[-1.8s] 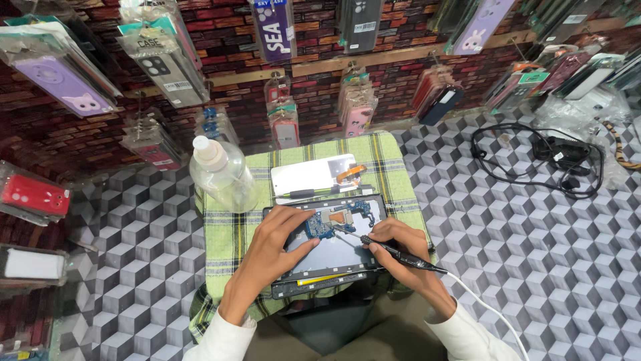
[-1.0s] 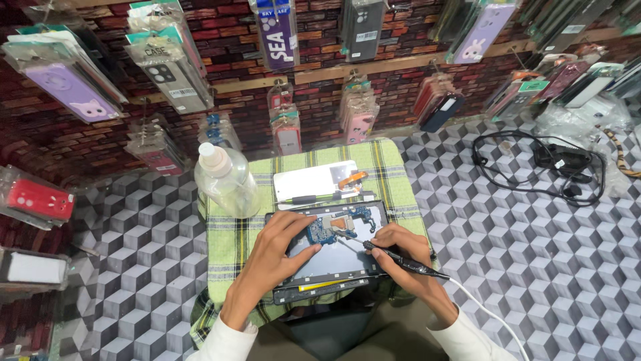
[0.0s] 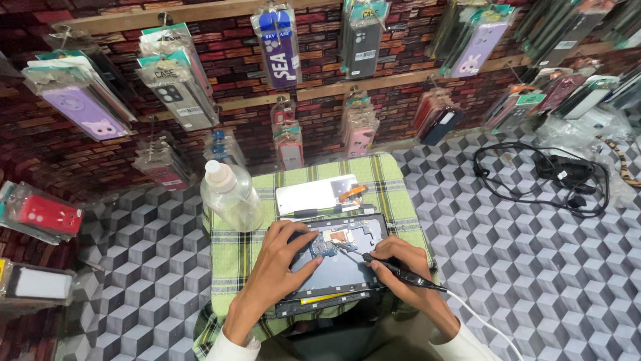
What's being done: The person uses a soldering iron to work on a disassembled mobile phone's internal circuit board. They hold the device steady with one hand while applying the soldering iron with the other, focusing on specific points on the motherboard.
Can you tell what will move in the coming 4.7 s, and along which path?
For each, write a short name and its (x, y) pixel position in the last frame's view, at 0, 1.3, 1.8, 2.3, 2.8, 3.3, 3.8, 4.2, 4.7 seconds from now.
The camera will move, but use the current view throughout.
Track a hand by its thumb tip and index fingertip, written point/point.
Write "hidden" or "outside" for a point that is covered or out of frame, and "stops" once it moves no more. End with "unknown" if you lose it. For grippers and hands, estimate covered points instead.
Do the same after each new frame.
left hand: (319, 262)/(316, 235) (364, 288)/(362, 263) (358, 286)/(356, 256) (343, 289)/(336, 252) (326, 260)/(313, 235) (325, 259)/(311, 233) (324, 264)/(311, 233) (325, 262)/(312, 232) (323, 262)/(315, 228)

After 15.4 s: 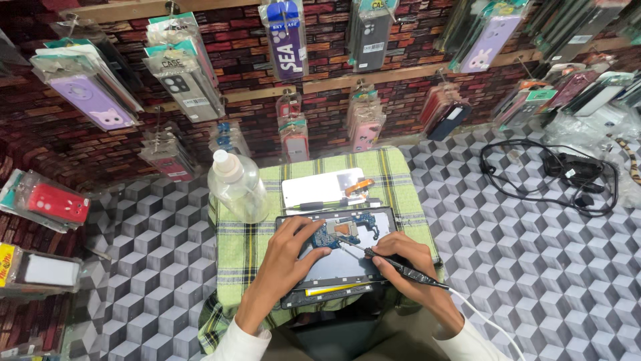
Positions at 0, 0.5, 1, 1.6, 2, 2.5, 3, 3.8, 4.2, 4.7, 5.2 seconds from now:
left hand: (330, 254)/(322, 222) (330, 253)/(322, 223) (327, 254)/(322, 220) (325, 252)/(322, 220) (325, 252)/(322, 222) (325, 253)/(322, 221) (326, 253)/(323, 221) (326, 253)/(323, 221) (327, 252)/(323, 217) (327, 253)/(321, 206) (327, 253)/(324, 213)

